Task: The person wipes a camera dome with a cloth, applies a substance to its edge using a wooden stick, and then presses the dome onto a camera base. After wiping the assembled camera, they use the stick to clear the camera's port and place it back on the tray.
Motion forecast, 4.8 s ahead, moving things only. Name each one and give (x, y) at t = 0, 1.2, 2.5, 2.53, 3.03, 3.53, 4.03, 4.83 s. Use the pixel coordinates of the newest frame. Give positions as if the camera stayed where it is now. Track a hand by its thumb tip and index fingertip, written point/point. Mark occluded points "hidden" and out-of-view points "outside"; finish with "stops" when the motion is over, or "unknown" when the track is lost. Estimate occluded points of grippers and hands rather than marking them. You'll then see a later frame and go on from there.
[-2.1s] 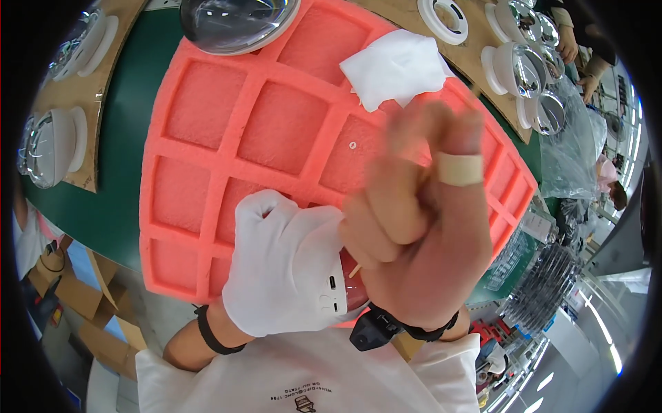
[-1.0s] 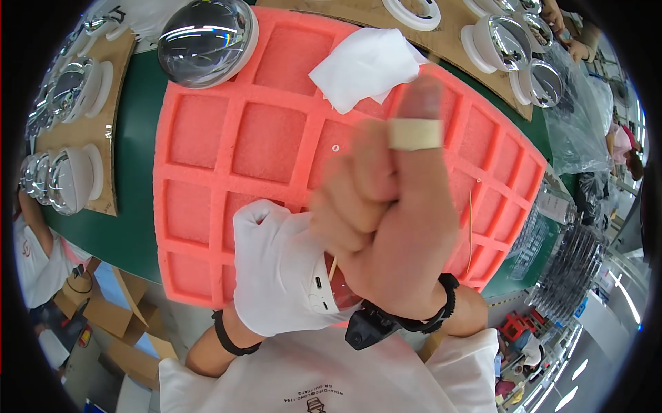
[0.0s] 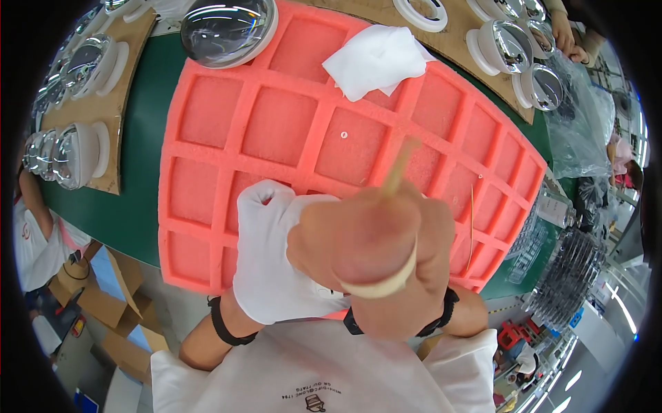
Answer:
white dome camera: (326, 281) (326, 278) (342, 250) (343, 249) (348, 261) (339, 256) (328, 257) (321, 270)
thin wooden stick: (391, 186) (416, 247) (472, 182) (473, 177) (433, 147) (446, 181) (398, 139) (392, 165)
left hand: (355, 270)/(342, 215) (351, 275)/(340, 220) (369, 266)/(365, 222) (371, 267)/(369, 226) (383, 290)/(384, 239) (357, 259)/(344, 219) (369, 274)/(348, 209) (357, 274)/(349, 233)
right hand: (363, 179)/(330, 271) (338, 276)/(308, 286) (467, 171)/(436, 174) (467, 170)/(437, 173) (431, 177)/(436, 117) (508, 128)/(433, 237) (440, 84)/(406, 177) (446, 102)/(404, 192)

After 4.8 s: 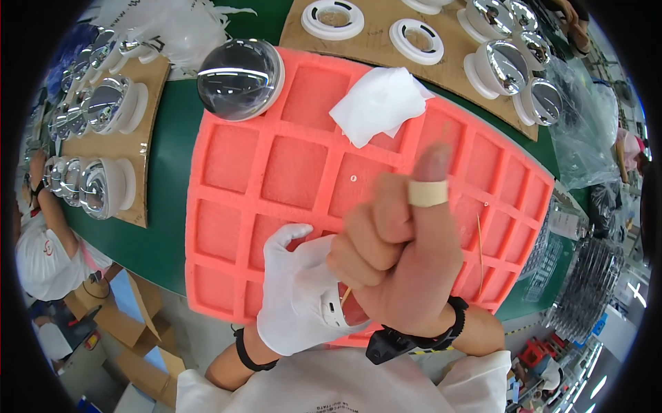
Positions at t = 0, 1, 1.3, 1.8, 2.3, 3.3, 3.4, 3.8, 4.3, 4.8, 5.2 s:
white dome camera: (339, 301) (346, 304) (343, 303) (344, 305) (352, 298) (357, 302) (351, 308) (358, 298) (352, 311) (352, 301) (346, 312)
thin wooden stick: (398, 209) (402, 205) (397, 215) (392, 215) (424, 233) (422, 244) (426, 270) (426, 242) (427, 276) (394, 253) (393, 248)
left hand: (373, 305)/(365, 267) (370, 301)/(370, 268) (377, 308)/(376, 272) (366, 305)/(366, 268) (345, 281)/(374, 262) (345, 276)/(369, 266) (355, 284)/(375, 270) (358, 283)/(369, 263) (361, 289)/(374, 271) (371, 296)/(368, 261) (374, 312)/(361, 255)
right hand: (447, 145)/(409, 233) (452, 125)/(422, 239) (417, 135)/(400, 249) (447, 151)/(400, 262) (515, 193)/(431, 279) (479, 226)/(412, 289) (492, 247)/(413, 305) (489, 198)/(433, 258) (491, 212)/(412, 270) (454, 200)/(389, 257) (424, 206)/(379, 246)

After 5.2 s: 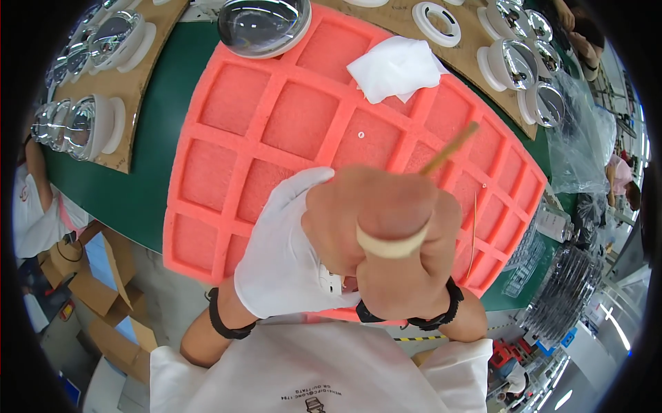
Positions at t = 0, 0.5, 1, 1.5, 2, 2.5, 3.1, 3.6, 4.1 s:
white dome camera: (336, 279) (334, 274) (339, 264) (330, 274) (339, 259) (334, 268) (325, 279) (329, 265) (340, 270)
thin wooden stick: (414, 191) (420, 186) (443, 182) (394, 193) (407, 152) (403, 180) (364, 165) (420, 164) (472, 165)
left hand: (364, 282)/(358, 216) (359, 287)/(357, 212) (370, 285)/(362, 205) (369, 276)/(362, 221) (374, 278)/(366, 234) (372, 266)/(349, 224) (355, 283)/(351, 232) (364, 285)/(363, 204) (354, 254)/(353, 211)
right hand: (448, 151)/(399, 187) (385, 228)/(322, 222) (453, 151)/(406, 213) (378, 205)/(351, 249) (421, 113)/(391, 185) (400, 175)/(353, 236) (344, 188)/(343, 250) (374, 173)/(336, 212) (355, 262)/(336, 222)

